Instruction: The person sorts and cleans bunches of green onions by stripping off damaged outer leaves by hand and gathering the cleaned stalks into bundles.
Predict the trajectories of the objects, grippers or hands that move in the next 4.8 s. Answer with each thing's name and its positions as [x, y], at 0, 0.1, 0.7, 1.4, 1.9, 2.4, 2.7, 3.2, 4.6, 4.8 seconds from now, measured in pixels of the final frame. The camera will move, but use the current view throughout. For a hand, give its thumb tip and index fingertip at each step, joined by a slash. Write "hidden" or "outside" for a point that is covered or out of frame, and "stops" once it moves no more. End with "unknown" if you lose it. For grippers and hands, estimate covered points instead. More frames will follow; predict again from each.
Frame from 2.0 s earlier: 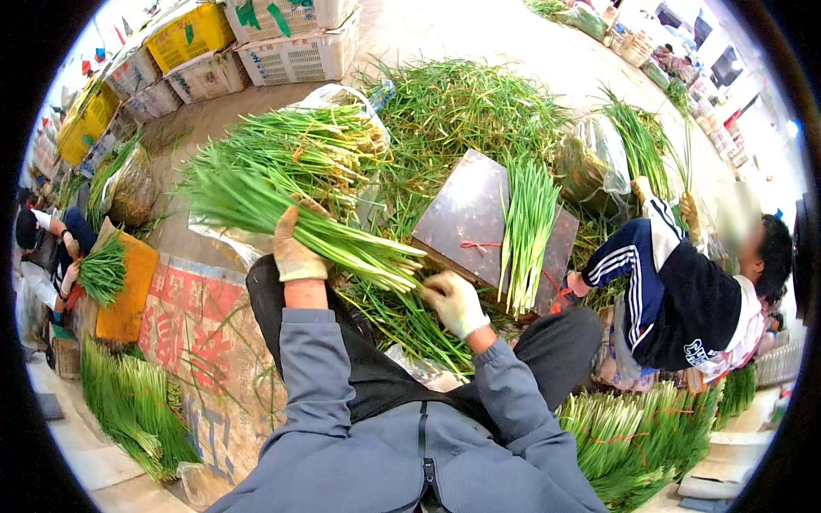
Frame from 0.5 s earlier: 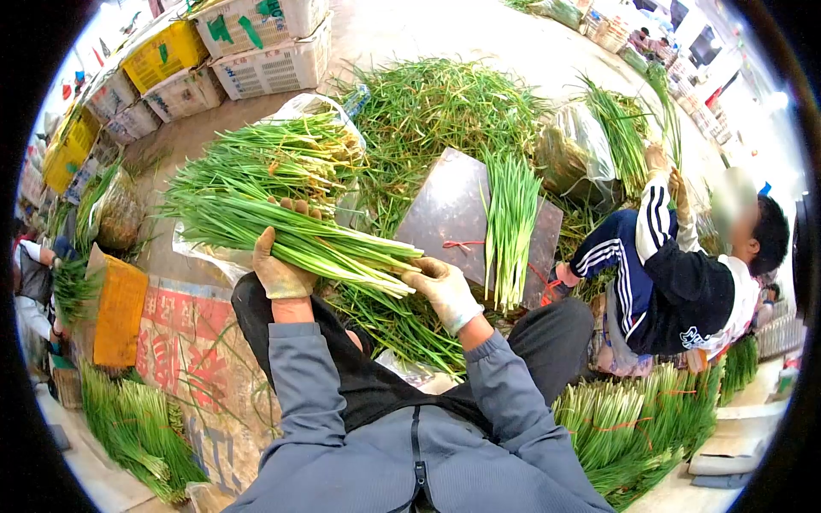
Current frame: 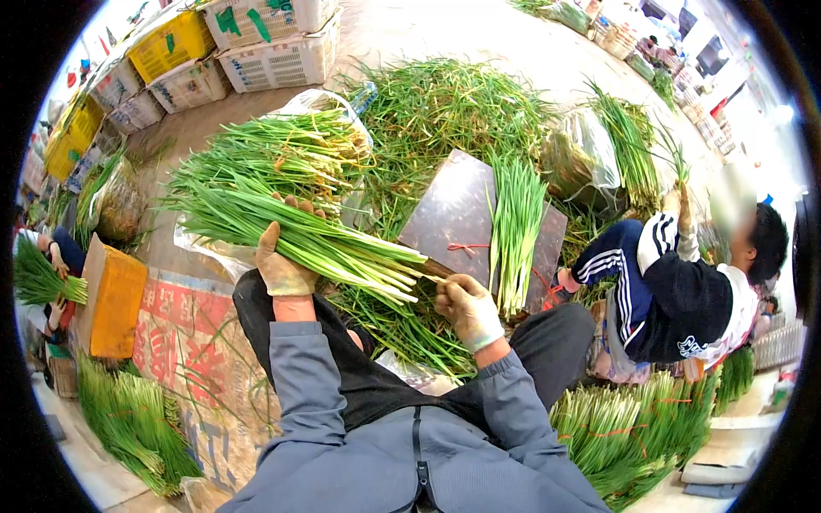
bunch of green onions: [298, 239] [293, 236] [278, 242] [287, 240] [299, 252] [302, 255] [409, 191] [461, 241] [449, 242] [448, 240]
long withered yellow leaf: [426, 276] [437, 276] [528, 286] hidden hidden hidden hidden hidden hidden hidden
left hand: [277, 227]/[277, 196] [281, 225]/[277, 196] [260, 227]/[255, 207] [253, 228]/[255, 203] [259, 235]/[277, 195] [285, 233]/[303, 196] [408, 187]/[430, 188] [446, 289]/[453, 289] stops
right hand: [452, 285]/[448, 281] [474, 291]/[470, 287] [636, 292]/[641, 291] [457, 342]/[461, 334] [421, 297]/[421, 267] [396, 307]/[413, 259] [406, 297]/[426, 251] [463, 284]/[459, 284] [452, 241]/[461, 226] [452, 238]/[458, 237]

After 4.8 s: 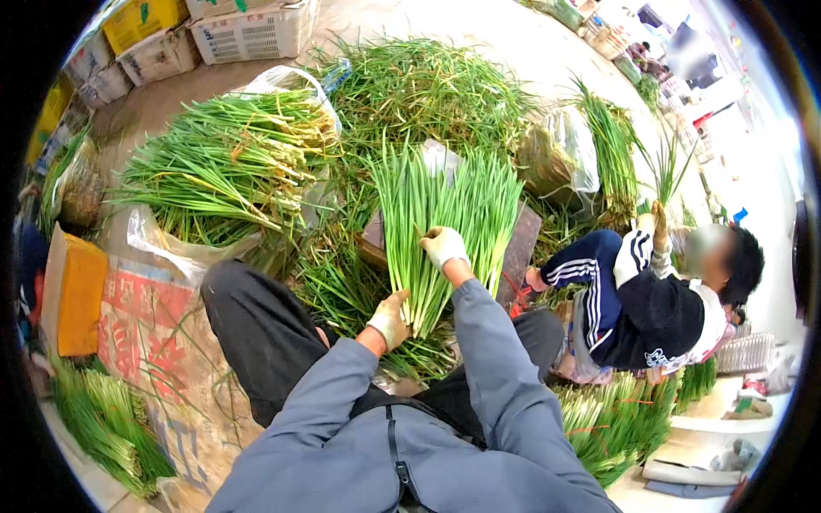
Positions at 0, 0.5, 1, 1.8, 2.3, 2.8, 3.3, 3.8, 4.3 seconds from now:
dry brown onion leaf: hidden hidden hidden hidden hidden [470, 205] [382, 210] hidden hidden
thin green onion leaf: hidden hidden hidden hidden hidden hidden hidden [437, 200] [407, 144]
left hand: [405, 293]/[420, 293] [409, 289]/[423, 290] [408, 295]/[415, 296] [404, 294]/[413, 296] [405, 296]/[412, 298] [414, 294]/[417, 293] [428, 306]/[427, 298] [428, 302]/[426, 302] [431, 287]/[429, 287]
right hand: [422, 240]/[427, 237] [454, 277]/[450, 274] [477, 203]/[490, 174] [442, 302]/[433, 307] [440, 276]/[448, 266] [513, 187]/[513, 180] [436, 120]/[434, 114] [447, 197]/[452, 194] [450, 188]/[448, 189]

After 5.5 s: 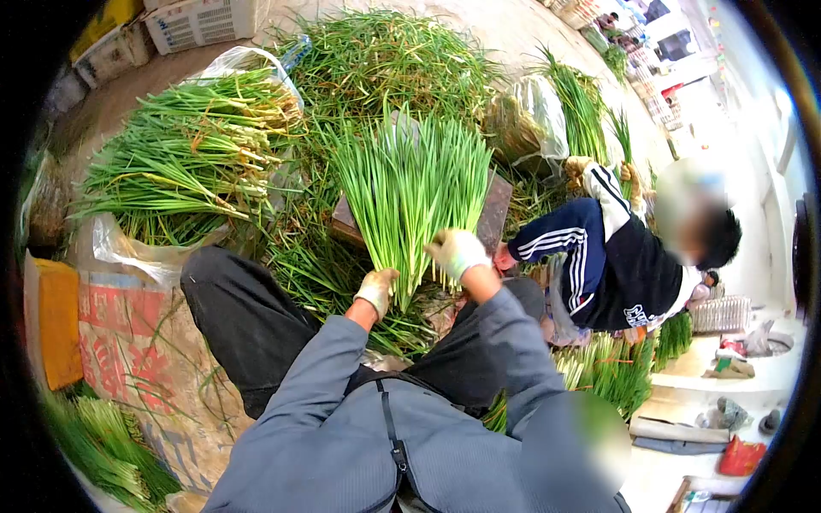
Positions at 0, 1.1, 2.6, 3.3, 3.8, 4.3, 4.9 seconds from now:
bunch of green onions: [393, 215] [392, 215] [397, 207] [395, 212] [390, 211] [398, 209] [385, 197]
left hand: [394, 272]/[397, 273] [394, 275]/[396, 274] [394, 254]/[400, 256] [407, 272]/[403, 266] [399, 271]/[400, 269] [402, 279]/[406, 278] [387, 275]/[390, 262]
right hand: [428, 242]/[441, 240] [415, 265]/[418, 263] [402, 296]/[407, 297] [415, 308]/[419, 301] [410, 298]/[419, 291] [408, 288]/[411, 289] [398, 376]/[397, 364]

